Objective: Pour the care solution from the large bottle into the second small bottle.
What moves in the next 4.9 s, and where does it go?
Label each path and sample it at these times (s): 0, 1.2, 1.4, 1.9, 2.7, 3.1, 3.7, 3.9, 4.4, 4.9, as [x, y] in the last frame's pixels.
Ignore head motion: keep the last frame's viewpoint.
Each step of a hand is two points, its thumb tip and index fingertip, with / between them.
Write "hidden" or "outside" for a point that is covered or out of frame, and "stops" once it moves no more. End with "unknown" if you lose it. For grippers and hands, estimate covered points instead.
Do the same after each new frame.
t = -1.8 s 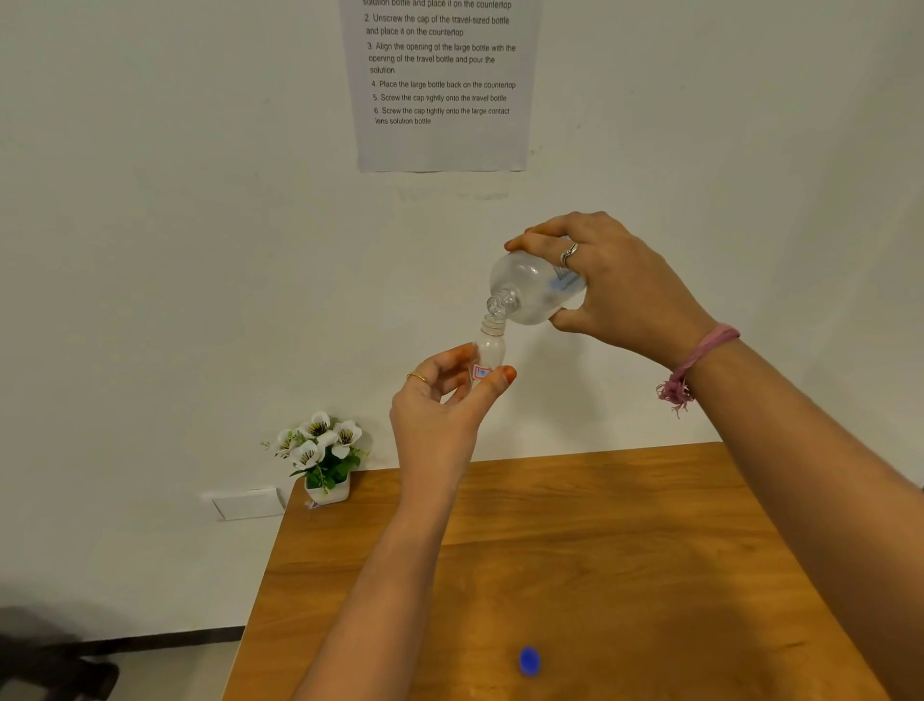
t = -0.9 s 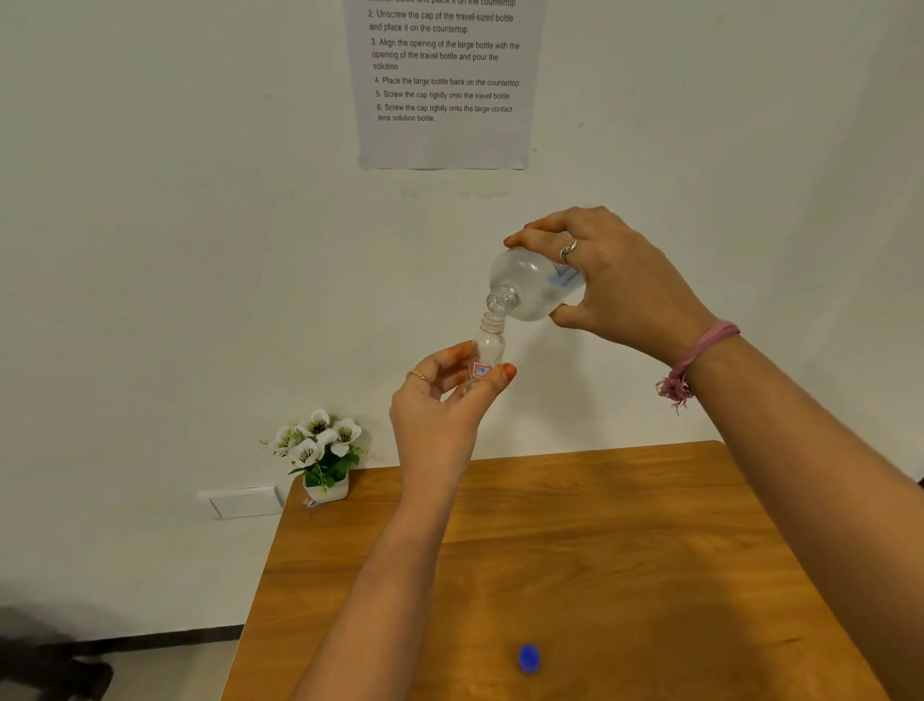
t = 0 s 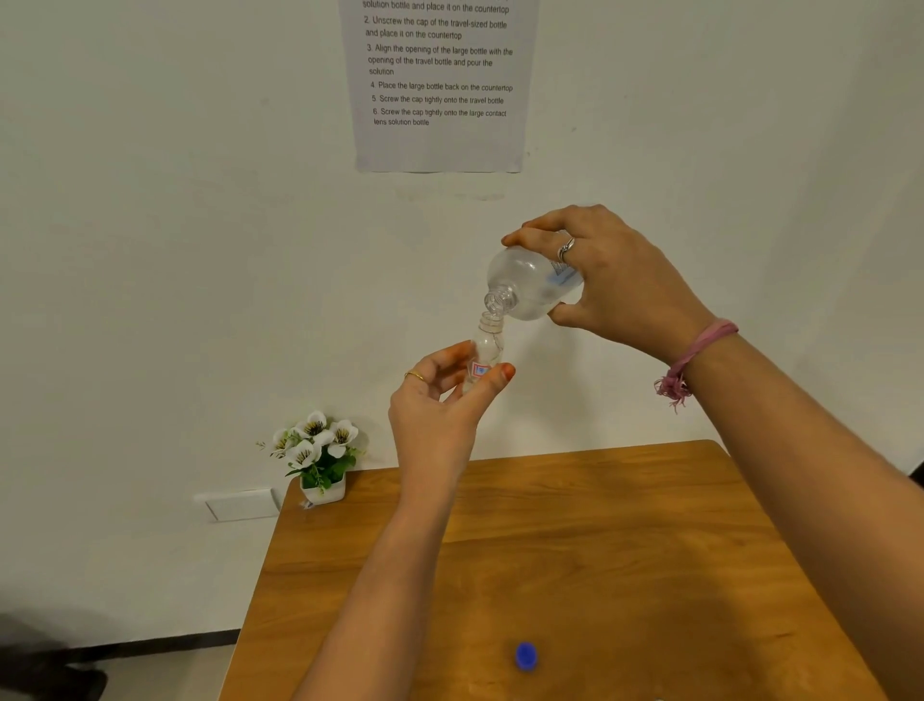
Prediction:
large clear solution bottle: [531, 280] [528, 281] [528, 282] [533, 283] [535, 282] [535, 284] [537, 286] [540, 286] [547, 287] [555, 287]
small clear bottle with sticker: [485, 354] [483, 353] [484, 354] [487, 356] [490, 355] [490, 357] [492, 357] [494, 358] [499, 359] [507, 358]
left hand: [508, 364]/[474, 344] [505, 364]/[472, 342] [505, 364]/[471, 343] [509, 365]/[475, 344] [512, 365]/[477, 343] [513, 367]/[476, 344] [514, 369]/[478, 346] [517, 368]/[479, 345] [523, 370]/[484, 348] [530, 370]/[494, 350]
right hand: [549, 307]/[515, 237] [546, 306]/[510, 239] [549, 304]/[511, 240] [551, 305]/[515, 240] [556, 305]/[517, 239] [552, 310]/[517, 242] [552, 312]/[519, 243] [554, 310]/[521, 244] [560, 311]/[528, 245] [569, 311]/[534, 247]

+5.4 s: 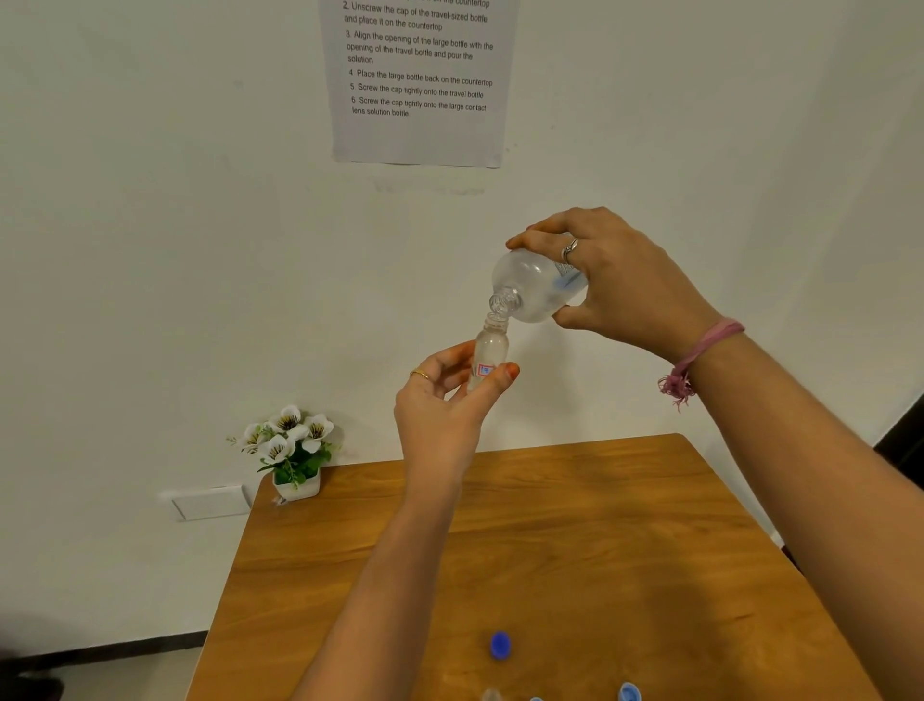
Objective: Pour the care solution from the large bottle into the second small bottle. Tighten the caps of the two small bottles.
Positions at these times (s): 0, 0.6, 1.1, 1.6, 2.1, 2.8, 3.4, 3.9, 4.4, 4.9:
large clear solution bottle: [537, 283] [568, 332] [589, 477] [580, 578] [568, 608] stops
small clear bottle with sticker: [489, 353] [517, 389] [599, 555] [599, 681] outside stops
small clear bottle: [492, 695] [492, 695] [492, 695] [492, 695] [492, 695] [492, 695] outside [472, 600] [466, 407] [467, 318]
light blue small cap: [536, 698] [536, 698] [536, 698] [536, 698] [536, 698] [536, 698] [525, 650] [516, 606] [500, 382] [493, 272]
left hand: [513, 364]/[476, 343] [543, 403]/[504, 380] [627, 570]/[590, 540] [619, 690]/[584, 673] outside/[577, 697] outside outside/[487, 679] [485, 620]/[468, 590] [488, 428]/[460, 398] [490, 340]/[460, 310]
right hand: [552, 306]/[518, 241] [563, 371]/[555, 300] [587, 503]/[579, 440] [589, 616]/[568, 547] [581, 649]/[559, 572] outside outside/[523, 678] [507, 612]/[506, 587] [497, 402]/[488, 362] [498, 284]/[473, 255]

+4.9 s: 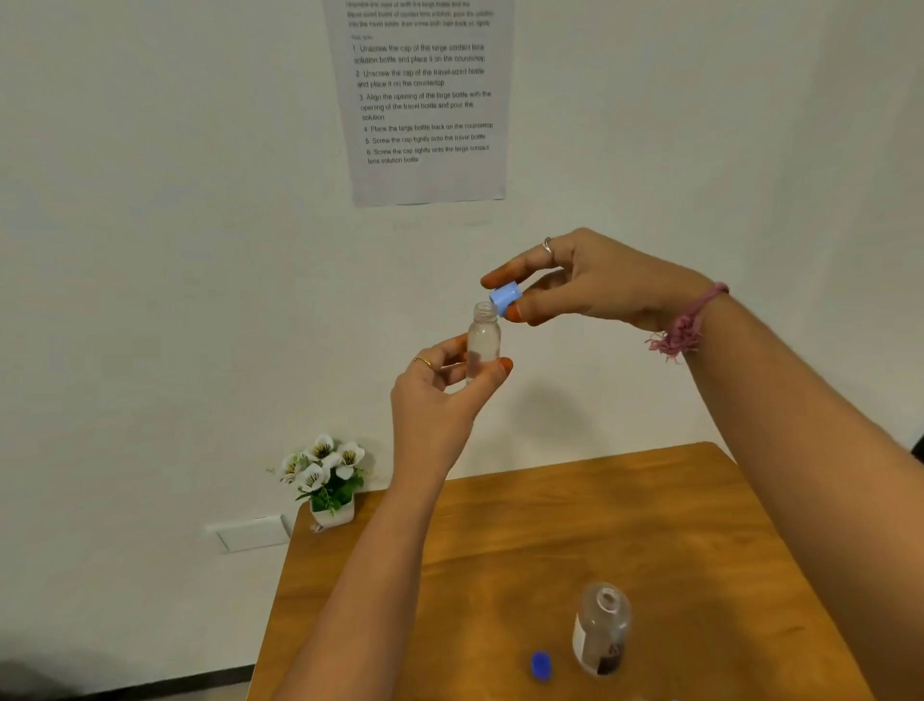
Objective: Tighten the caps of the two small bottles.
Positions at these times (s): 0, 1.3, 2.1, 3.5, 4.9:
small clear bottle: [484, 341] [503, 358] [508, 371] [545, 632] outside
light blue small cap: [504, 298] [506, 321] [514, 338] [546, 607] outside
left hand: [505, 359]/[476, 334] [526, 375]/[494, 352] [532, 390]/[495, 364] [560, 656]/[531, 614] outside
right hand: [509, 308]/[484, 284] [488, 327]/[480, 290] [518, 364]/[492, 320] [651, 546]/[638, 527] outside/[656, 693]

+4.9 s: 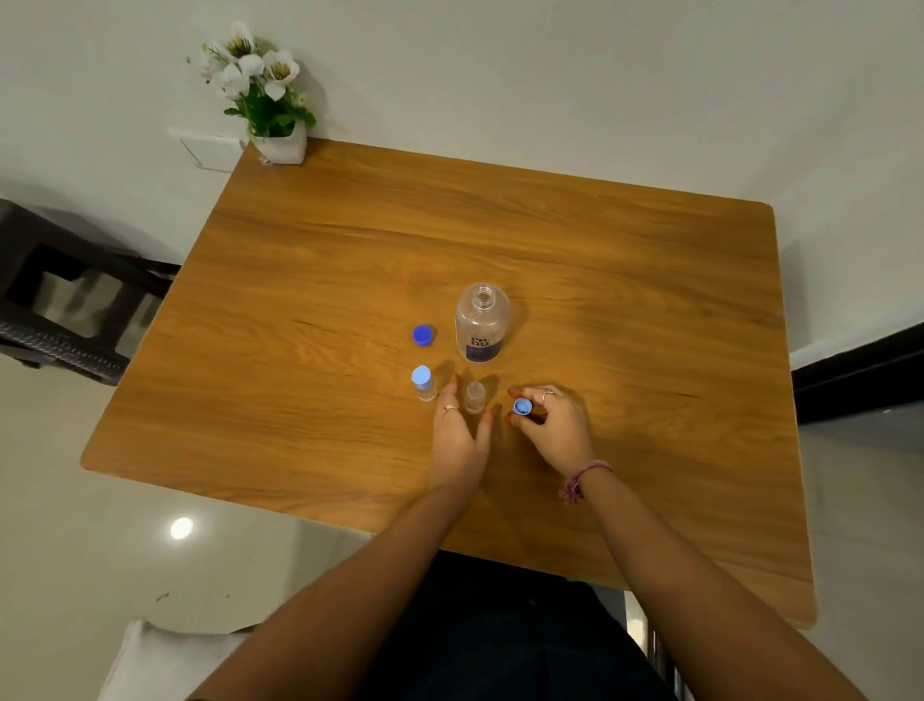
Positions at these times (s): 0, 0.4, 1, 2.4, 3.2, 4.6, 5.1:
small clear bottle with sticker: [475, 397] [492, 390] [463, 126] outside outside outside [471, 360]
light blue small cap: [523, 408] [549, 370] [505, 24] outside outside outside [477, 340]
left hand: [492, 410]/[453, 375] [506, 397]/[491, 371] [488, 150]/[463, 108] outside outside [388, 109]/outside [397, 340]/[405, 296]
right hand: [510, 415]/[509, 388] [531, 382]/[548, 354] [502, 98]/[517, 23] outside outside outside [475, 360]/[481, 321]

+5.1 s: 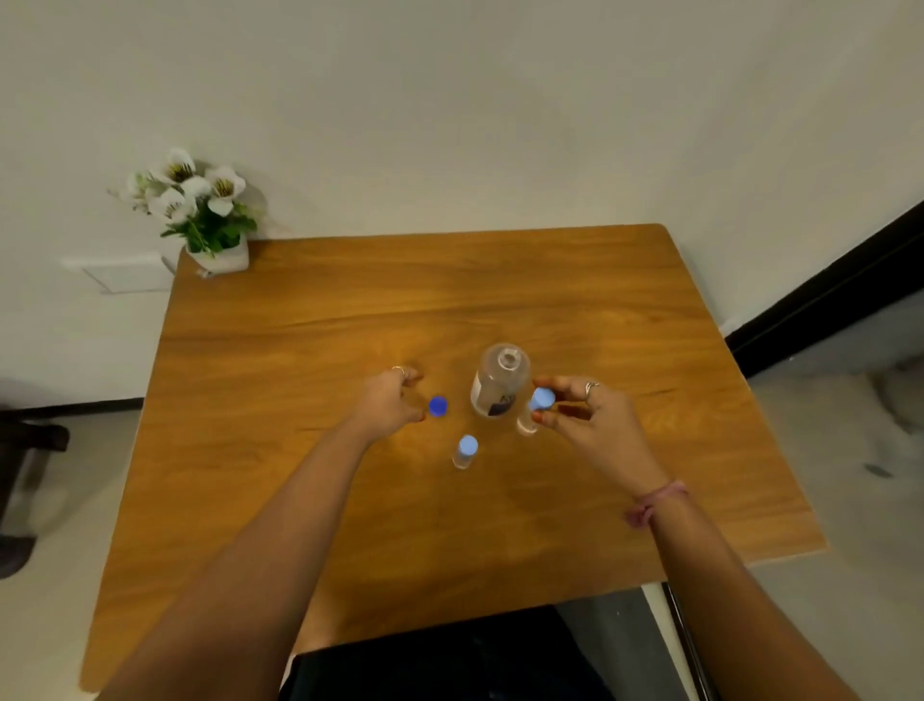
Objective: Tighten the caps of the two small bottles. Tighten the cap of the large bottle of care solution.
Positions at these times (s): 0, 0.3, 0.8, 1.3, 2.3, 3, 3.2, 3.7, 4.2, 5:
large clear solution bottle: [500, 380] [500, 380] [500, 380] [500, 380] [514, 261] outside outside outside outside outside
small clear bottle with sticker: [531, 418] [520, 441] [518, 453] stops
dark blue bottle cap: [437, 406] [437, 406] [439, 407] [466, 349] [535, 197] outside hidden hidden hidden hidden
light blue small cap: [541, 399] [529, 428] [527, 442] stops
left hand: [426, 418]/[415, 373] [437, 420]/[421, 374] [439, 418]/[424, 393] [466, 371]/[464, 341] [525, 211]/[512, 180] outside outside unknown
right hand: [534, 417]/[533, 381] [527, 443]/[520, 414] [524, 454]/[516, 423] [562, 408]/[547, 368] [502, 280]/[510, 216] outside outside outside outside outside

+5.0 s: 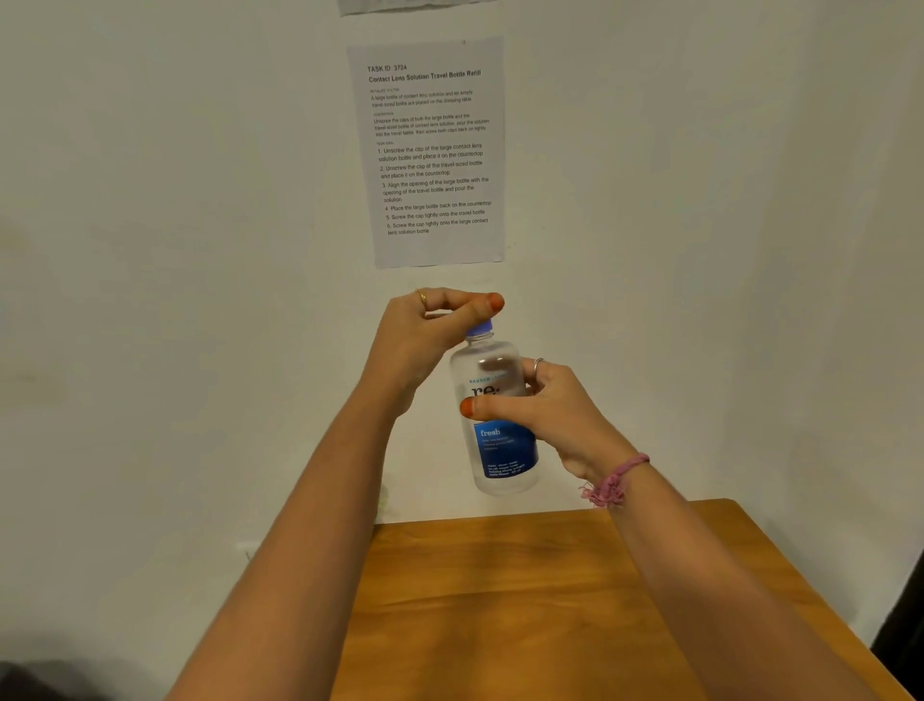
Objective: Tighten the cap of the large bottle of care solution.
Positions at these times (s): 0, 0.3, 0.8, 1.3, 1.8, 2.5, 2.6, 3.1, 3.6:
large clear solution bottle: [494, 412] [506, 413] [511, 411] [511, 410] [509, 417] [530, 465] [535, 493] [568, 626] [576, 655]
dark blue bottle cap: [479, 324] [494, 321] [501, 324] [502, 333] [510, 343] [524, 405] [530, 439] [562, 590] [572, 627]
left hand: [497, 297]/[496, 301] [486, 306]/[506, 305] [488, 314]/[509, 308] [498, 322]/[507, 315] [505, 333]/[508, 323] [524, 438]/[509, 404] [539, 492]/[523, 453] [576, 652]/[558, 605] [596, 688]/[562, 636]
right hand: [466, 398]/[483, 364] [478, 399]/[491, 370] [485, 401]/[500, 370] [488, 403]/[505, 372] [490, 411]/[506, 382] [516, 478]/[517, 437] [526, 512]/[523, 465] [568, 670]/[555, 611] [580, 700]/[565, 637]

